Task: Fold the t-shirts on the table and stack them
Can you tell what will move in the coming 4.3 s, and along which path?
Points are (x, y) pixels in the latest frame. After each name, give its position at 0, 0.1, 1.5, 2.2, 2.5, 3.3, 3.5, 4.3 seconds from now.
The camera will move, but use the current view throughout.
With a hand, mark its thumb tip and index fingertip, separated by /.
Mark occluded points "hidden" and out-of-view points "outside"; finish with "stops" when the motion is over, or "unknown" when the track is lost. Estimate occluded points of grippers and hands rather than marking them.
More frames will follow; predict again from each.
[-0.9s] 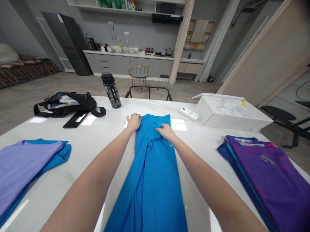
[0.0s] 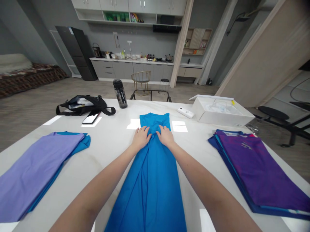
bright blue t-shirt: (152, 171) (152, 174) (155, 187) (157, 181) (158, 180) (157, 165) (158, 158) (158, 155)
left hand: (151, 134)/(151, 129) (150, 143)/(148, 139) (135, 199)/(138, 187) outside/(168, 220) (159, 220)/(166, 210) (150, 124)/(150, 120) (147, 118)/(148, 115) (153, 118)/(155, 116)
right hand: (157, 131)/(159, 126) (155, 137)/(154, 135) (146, 142)/(147, 142) (155, 150)/(157, 145) (155, 156)/(158, 150) (159, 121)/(163, 123) (161, 120)/(162, 121) (161, 123)/(165, 122)

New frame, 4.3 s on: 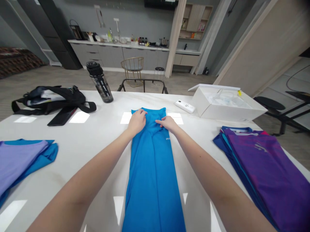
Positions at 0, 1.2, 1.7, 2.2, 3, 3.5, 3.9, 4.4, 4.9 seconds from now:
bright blue t-shirt: (153, 166) (154, 217) (154, 217) (154, 217) (154, 217) outside (156, 224) (154, 191) (155, 188)
left hand: (145, 116)/(148, 113) outside/(155, 204) outside outside outside outside outside outside/(139, 225) (136, 215)/(148, 194)
right hand: (155, 121)/(161, 120) (153, 205)/(149, 184) outside outside outside outside outside outside/(184, 227) (189, 221)/(186, 212)

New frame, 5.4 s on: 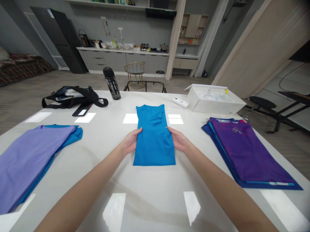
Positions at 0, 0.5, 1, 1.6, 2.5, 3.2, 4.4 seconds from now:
bright blue t-shirt: (154, 137) (153, 129) (153, 129) (152, 131) (153, 130) (153, 130) (152, 126)
left hand: (144, 128)/(151, 129) (146, 114)/(148, 114) (138, 123)/(140, 123) (142, 121)/(141, 119) (140, 117)/(146, 117) (145, 114)/(145, 115) (142, 108)/(143, 107)
right hand: (167, 128)/(161, 127) (162, 114)/(162, 115) (169, 124)/(168, 124) (162, 122)/(162, 120) (158, 125)/(155, 113) (158, 118)/(157, 119) (156, 108)/(157, 108)

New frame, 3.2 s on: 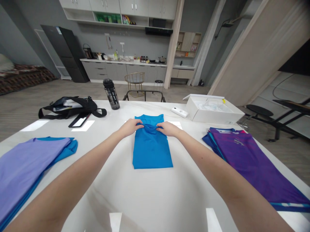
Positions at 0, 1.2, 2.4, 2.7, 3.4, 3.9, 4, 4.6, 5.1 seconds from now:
bright blue t-shirt: (152, 142) (151, 137) (151, 134) (151, 134) (151, 134) (151, 134) (151, 134) (151, 135) (154, 162)
left hand: (143, 126)/(144, 126) (141, 118)/(142, 117) (149, 129)/(148, 123) (152, 138)/(152, 132) (148, 156)/(148, 146) (147, 167)/(147, 156) (144, 168)/(145, 157) (139, 155)/(144, 152) (138, 199)/(144, 198)
right hand: (157, 129)/(156, 130) (155, 118)/(156, 117) (156, 127)/(157, 122) (153, 138)/(153, 131) (159, 154)/(159, 144) (165, 165)/(163, 155) (169, 166)/(167, 155) (167, 154)/(162, 152) (178, 196)/(171, 195)

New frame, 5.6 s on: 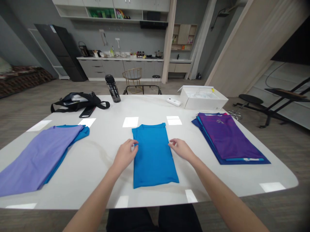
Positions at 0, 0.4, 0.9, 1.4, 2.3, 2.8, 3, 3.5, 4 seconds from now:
bright blue t-shirt: (154, 155) (153, 156) (155, 154) (187, 158) (291, 134) (233, 134) (230, 134) (229, 138) (229, 138)
left hand: (137, 146)/(138, 143) (141, 135)/(136, 133) (146, 132)/(146, 126) (179, 133)/(179, 125) (250, 119)/(245, 111) (206, 115)/(203, 112) (204, 115)/(201, 111) (229, 133)/(223, 125) (236, 159)/(233, 149)
right hand: (169, 144)/(169, 143) (159, 132)/(164, 131) (163, 130)/(164, 126) (202, 135)/(202, 124) (283, 111)/(282, 102) (230, 117)/(228, 114) (228, 117)/(228, 113) (228, 126)/(227, 122) (245, 153)/(241, 144)

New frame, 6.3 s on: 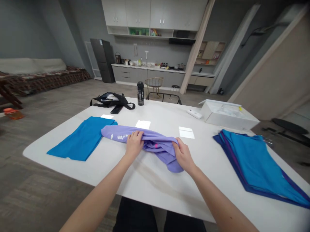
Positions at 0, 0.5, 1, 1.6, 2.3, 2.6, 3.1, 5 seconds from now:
lavender printed t-shirt: (149, 143) (179, 156) (176, 148) (179, 152) (175, 146) (173, 143) (170, 148) (168, 143)
left hand: (141, 139)/(144, 134) (170, 147)/(179, 142) (152, 130)/(155, 122) (169, 134)/(179, 127) (177, 130)/(179, 128) (156, 122)/(159, 118) (155, 131)/(157, 127) (139, 115)/(136, 112)
right hand: (174, 141)/(171, 145) (186, 160)/(187, 146) (188, 144)/(184, 145) (182, 138)/(180, 132) (176, 139)/(176, 133) (190, 136)/(191, 136) (190, 144)/(190, 143) (209, 134)/(210, 133)

